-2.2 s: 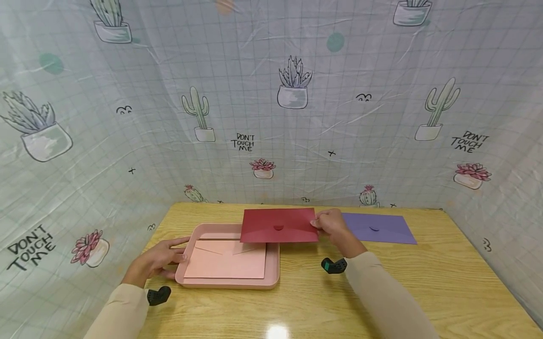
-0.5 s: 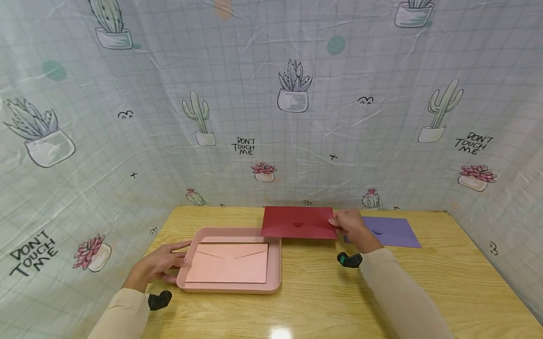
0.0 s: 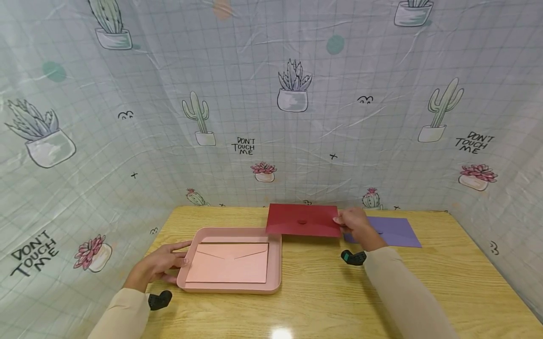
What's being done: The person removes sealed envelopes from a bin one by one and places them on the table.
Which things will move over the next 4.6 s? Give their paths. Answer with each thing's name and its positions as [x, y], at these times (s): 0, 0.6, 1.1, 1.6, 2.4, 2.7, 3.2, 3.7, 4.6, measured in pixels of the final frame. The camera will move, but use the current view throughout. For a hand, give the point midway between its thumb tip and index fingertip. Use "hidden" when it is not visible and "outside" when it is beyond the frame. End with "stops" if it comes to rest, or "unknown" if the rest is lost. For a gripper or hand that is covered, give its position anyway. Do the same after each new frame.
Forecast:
pink plastic tray: [231, 261] [230, 261] [227, 263] [225, 264] stops

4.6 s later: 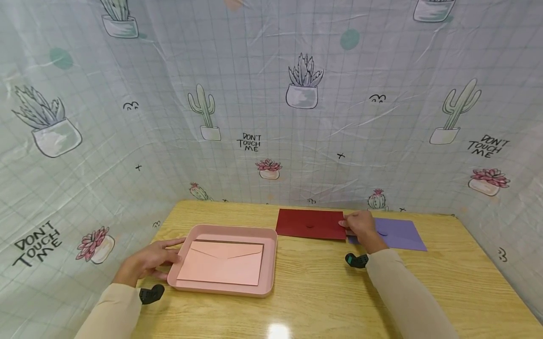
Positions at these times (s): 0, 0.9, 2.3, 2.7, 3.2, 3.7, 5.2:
right hand: [341, 221] [344, 220] [302, 237] [285, 244] [264, 247] [257, 245] [250, 252]

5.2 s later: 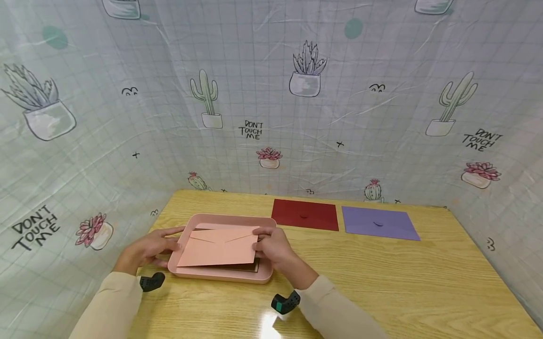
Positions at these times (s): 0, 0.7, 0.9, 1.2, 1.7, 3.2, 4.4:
light pink envelope: [219, 247] [223, 246] [225, 244] [229, 242] [237, 241] [272, 237] [287, 236]
right hand: [250, 240] [255, 239] [257, 238] [262, 236] [270, 235] [306, 232] [321, 232]

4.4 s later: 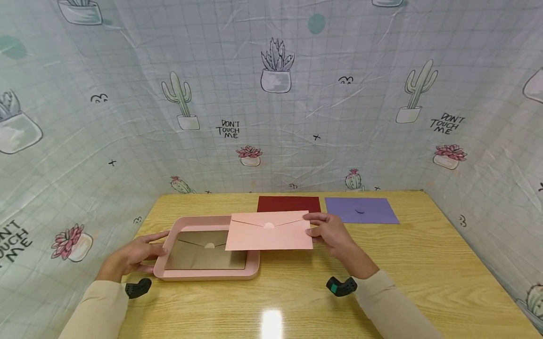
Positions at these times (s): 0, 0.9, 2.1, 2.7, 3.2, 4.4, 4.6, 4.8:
light pink envelope: [270, 231] [286, 230] [312, 227] [323, 229] [330, 230] [350, 237] [353, 237] [357, 237]
right hand: [303, 224] [319, 223] [343, 221] [352, 222] [359, 223] [379, 230] [382, 231] [387, 231]

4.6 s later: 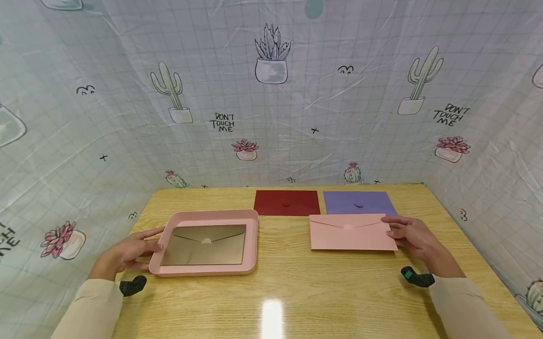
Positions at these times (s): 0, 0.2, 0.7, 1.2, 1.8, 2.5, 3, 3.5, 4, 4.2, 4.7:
light pink envelope: [351, 233] [355, 233] [361, 237] [365, 238] [367, 236] stops
right hand: [381, 226] [385, 227] [392, 230] [396, 232] [397, 231] stops

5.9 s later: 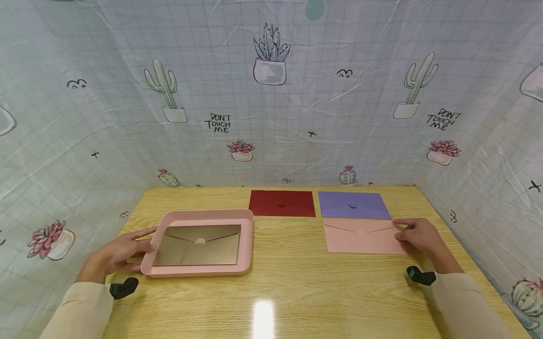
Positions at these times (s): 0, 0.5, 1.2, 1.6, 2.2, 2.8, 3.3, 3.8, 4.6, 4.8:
right hand: [394, 230] [380, 226] [346, 225] [331, 227] [310, 229] [283, 233] [256, 236] [241, 229] [244, 221] [242, 221]

